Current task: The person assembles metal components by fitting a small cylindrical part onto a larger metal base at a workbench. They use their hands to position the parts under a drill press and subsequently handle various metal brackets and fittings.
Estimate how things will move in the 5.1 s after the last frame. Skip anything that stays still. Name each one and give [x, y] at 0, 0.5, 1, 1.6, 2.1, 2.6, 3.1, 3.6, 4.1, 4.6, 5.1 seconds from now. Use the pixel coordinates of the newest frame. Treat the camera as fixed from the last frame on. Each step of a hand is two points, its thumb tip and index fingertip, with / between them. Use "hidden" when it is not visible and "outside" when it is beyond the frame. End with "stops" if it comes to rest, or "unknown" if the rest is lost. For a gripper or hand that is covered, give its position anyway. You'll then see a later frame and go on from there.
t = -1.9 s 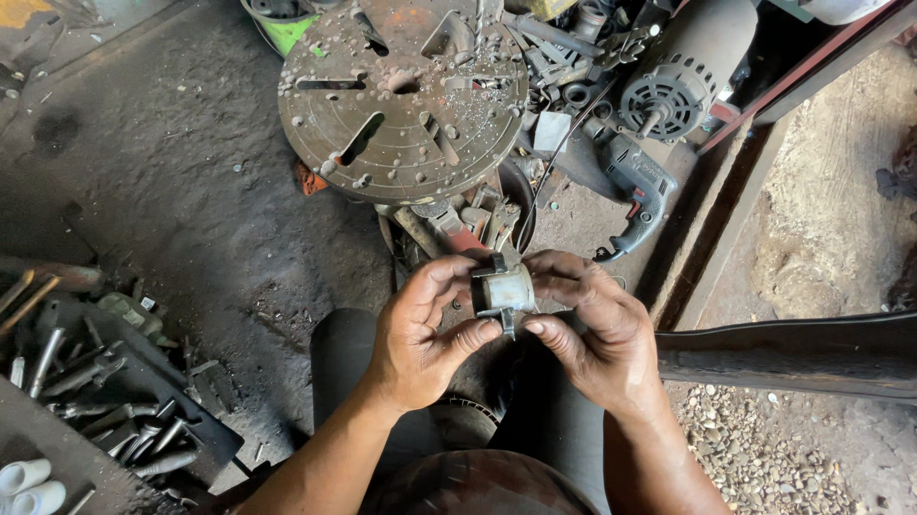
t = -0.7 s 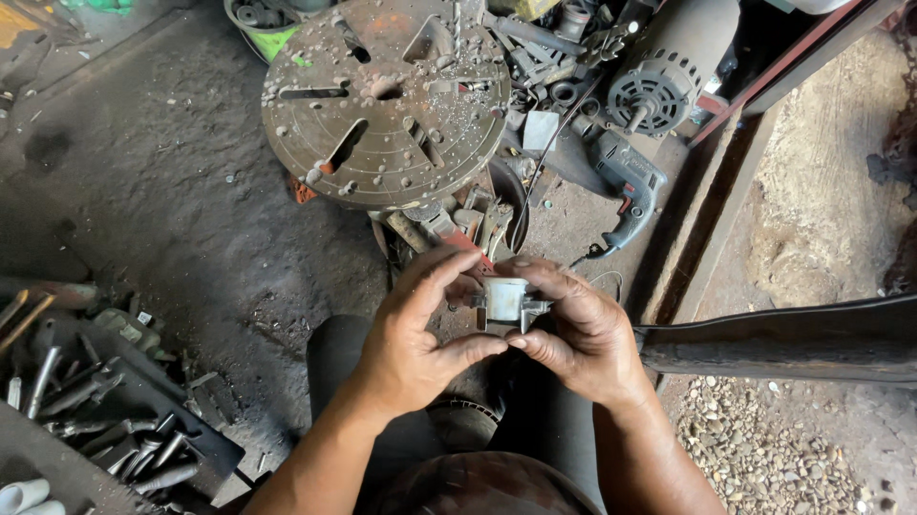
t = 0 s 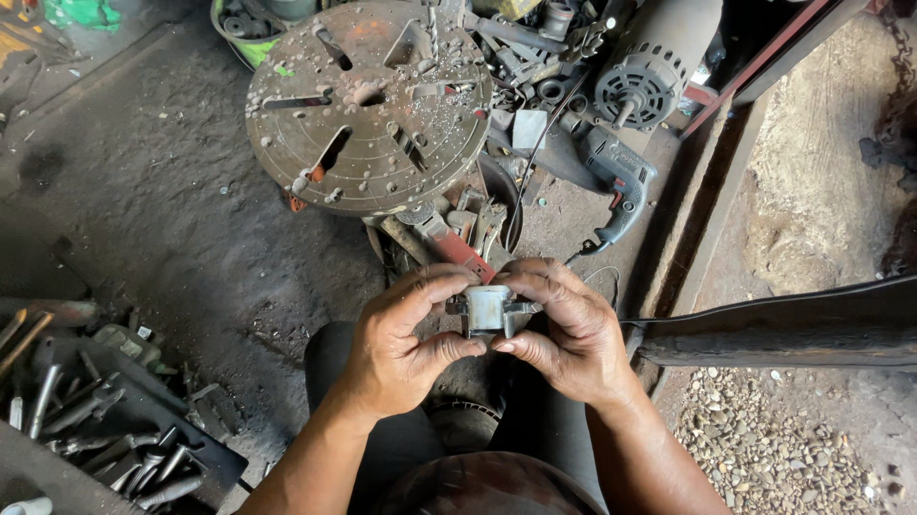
white plastic bushing: [487, 306] [489, 315] [484, 285] [474, 273] [476, 268] [470, 263] [474, 268] [476, 272] [472, 272] [473, 285] [487, 269]
dark metal ring bracket: [491, 318] [494, 327] [489, 298] [457, 276] [458, 274] [463, 280] [468, 288] [472, 292] [468, 294] [485, 301] [477, 277]
left hand: [485, 343]/[473, 277] [489, 347]/[474, 289] [474, 310]/[483, 276] [456, 280]/[481, 272] [458, 277]/[492, 259] [462, 271]/[496, 249] [468, 275]/[490, 251] [473, 284]/[481, 270] [469, 283]/[474, 261] [460, 287]/[455, 246] [473, 293]/[457, 240]
right hand: [495, 344]/[498, 282] [502, 351]/[504, 295] [489, 339]/[496, 276] [473, 317]/[484, 267] [474, 315]/[488, 261] [471, 312]/[484, 265] [469, 319]/[483, 271] [473, 318]/[488, 271] [474, 319]/[492, 269] [472, 324]/[493, 268] [502, 298]/[502, 251]

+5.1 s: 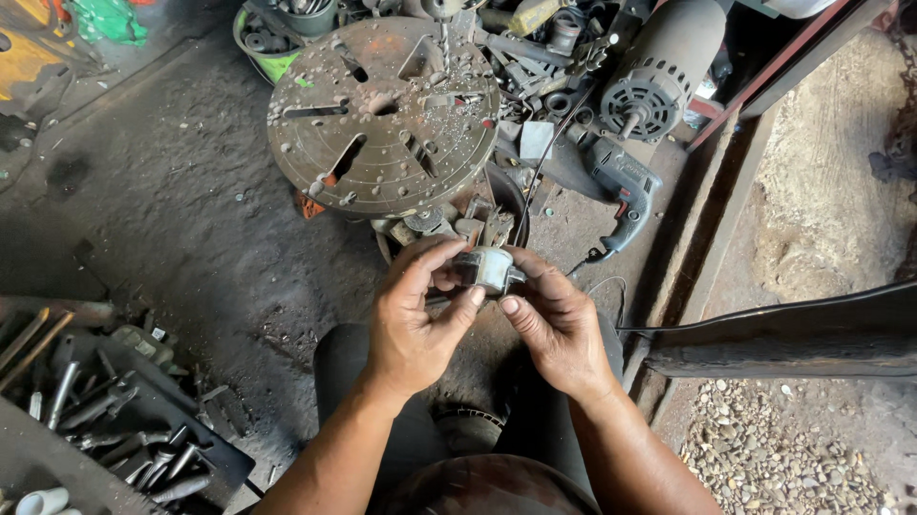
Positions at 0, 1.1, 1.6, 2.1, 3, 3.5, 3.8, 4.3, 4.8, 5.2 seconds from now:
white plastic bushing: [493, 267] [498, 274] [504, 272] [500, 270] [426, 162] hidden hidden hidden hidden hidden
dark metal ring bracket: [483, 275] [498, 284] [502, 284] [499, 280] [413, 175] [396, 140] [399, 142] [404, 144] stops
left hand: [479, 289]/[465, 238] [486, 287]/[483, 254] [476, 297]/[474, 248] [476, 295]/[466, 246] [426, 189]/[399, 179] [412, 160]/[392, 143] [411, 158]/[391, 140] [408, 156]/[399, 140] [405, 195]/[389, 95] [398, 175]/[359, 71]
right hand: [507, 295]/[507, 251] [533, 283]/[512, 251] [508, 304]/[519, 249] [508, 304]/[517, 249] [434, 184]/[433, 163] [418, 151]/[421, 132] [416, 150]/[417, 133] [413, 145]/[419, 137] [417, 144]/[417, 150] [412, 126]/[413, 119]

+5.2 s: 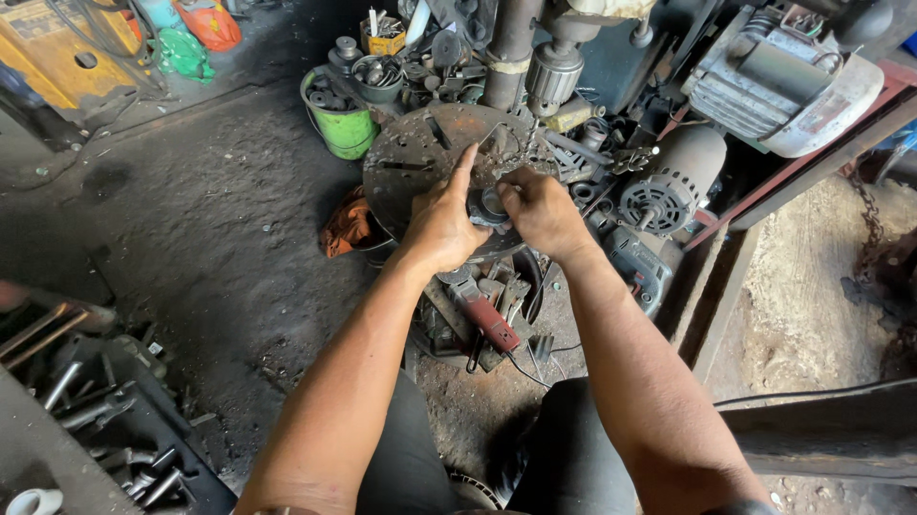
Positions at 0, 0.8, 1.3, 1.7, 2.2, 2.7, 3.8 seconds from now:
dark metal ring bracket: [490, 206] [496, 197] [398, 308] [345, 394] [326, 423] [339, 425] [486, 366]
black socket fitting: hidden hidden outside outside outside [157, 491] [513, 333]
left hand: [486, 226]/[471, 142] [492, 230]/[478, 155] [364, 342]/[352, 359] outside outside [176, 509]/[140, 462] [483, 383]/[475, 338]
right hand: [498, 190]/[494, 184] [486, 204]/[495, 181] [395, 322]/[394, 296] [344, 414]/[338, 377] [325, 446]/[315, 408] [337, 454]/[332, 418] [520, 347]/[514, 316]

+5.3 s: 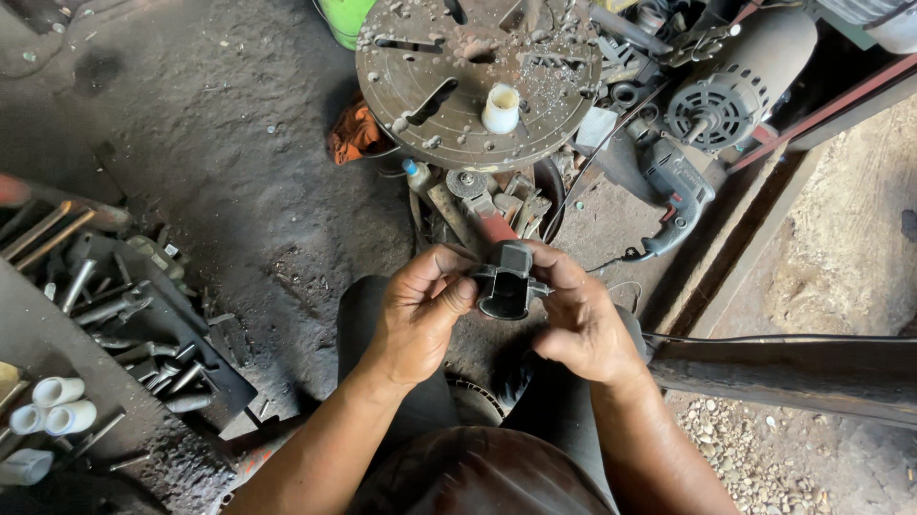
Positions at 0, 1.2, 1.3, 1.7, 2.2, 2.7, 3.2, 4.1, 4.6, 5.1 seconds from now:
dark metal ring bracket: [506, 295] [530, 300] [535, 301] [526, 300] [516, 286] [529, 285] [526, 283] [524, 285] [528, 271] [531, 271]
black socket fitting: [512, 270] [537, 273] [540, 274] [535, 276] [522, 261] [536, 263] [531, 271] stops
left hand: [474, 280]/[482, 278] [502, 282]/[505, 284] [505, 286]/[508, 288] [496, 281]/[501, 283] [482, 269]/[487, 266] [538, 319]/[524, 232] [528, 314]/[525, 262] [515, 305]/[515, 262] [515, 302]/[515, 251] [521, 302]/[512, 240]
right hand: [547, 353]/[519, 249] [557, 266]/[545, 259] [558, 268]/[545, 271] [553, 268]/[538, 274] [590, 301]/[542, 249] [532, 314]/[539, 249] [521, 310]/[529, 259] [531, 308]/[534, 256] [545, 293]/[545, 245] [548, 285]/[548, 235]

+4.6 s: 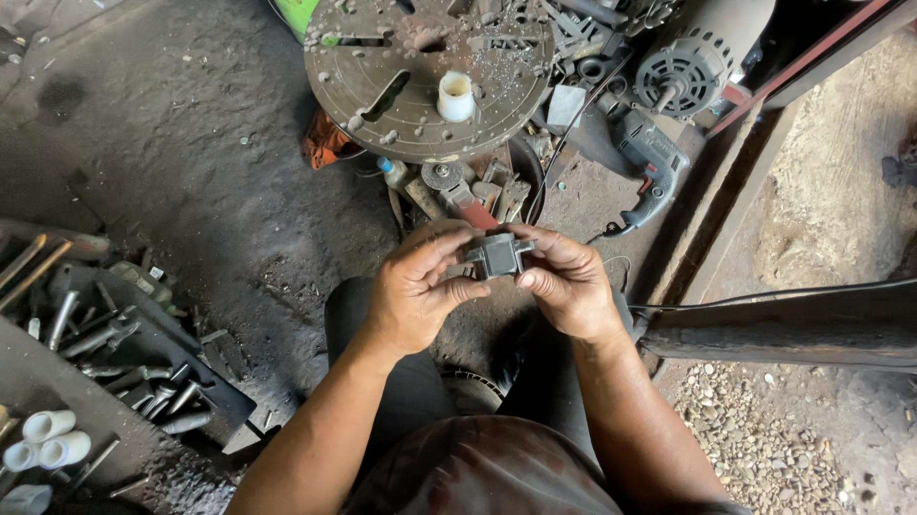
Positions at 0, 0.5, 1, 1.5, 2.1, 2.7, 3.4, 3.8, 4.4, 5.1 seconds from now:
dark metal ring bracket: [496, 257] [498, 257] [494, 270] [493, 281] [502, 277] [474, 268] [473, 219] [476, 248] [452, 282] [381, 244]
black socket fitting: [499, 256] [501, 258] [497, 277] [495, 292] [498, 282] [485, 260] [481, 212] [485, 241] [632, 173] [367, 2]
left hand: [485, 289]/[479, 238] [490, 289]/[475, 227] [487, 304]/[473, 245] [476, 310]/[478, 262] [471, 312]/[468, 262] [469, 282]/[453, 247] [469, 232]/[457, 204] [504, 266]/[489, 187] [469, 304]/[449, 239] [402, 262]/[365, 201]
right hand: [516, 277]/[512, 230] [517, 269]/[513, 219] [514, 291]/[509, 238] [516, 320]/[525, 250] [517, 306]/[524, 242] [476, 288]/[491, 246] [479, 213]/[483, 201] [497, 229]/[497, 237] [654, 164]/[640, 168] [352, 21]/[348, 13]

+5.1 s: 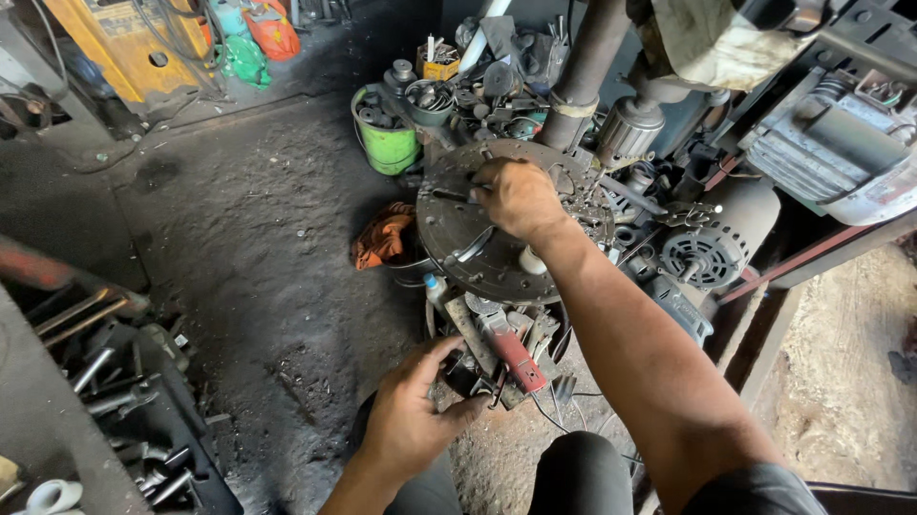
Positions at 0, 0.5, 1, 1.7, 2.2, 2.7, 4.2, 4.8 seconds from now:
white plastic bushing: [532, 260] [539, 254] [574, 240] [574, 237] [562, 242] [556, 242] [553, 254] [551, 258]
dark metal ring bracket: [467, 378] [513, 268] [544, 242] [555, 253] [557, 260] [555, 256] [560, 264] [560, 267]
left hand: [486, 400]/[457, 336] [527, 289]/[503, 233] [556, 266]/[531, 202] [566, 285]/[551, 225] [569, 286]/[548, 227] [566, 282]/[540, 220] [561, 277]/[560, 235] [558, 275]/[558, 242]
right hand: [471, 195]/[466, 187] [531, 274]/[544, 239] [571, 254]/[586, 222] [571, 259]/[580, 215] [586, 238]/[579, 224] [562, 281]/[576, 227] [563, 279]/[577, 240] [564, 282]/[574, 250]

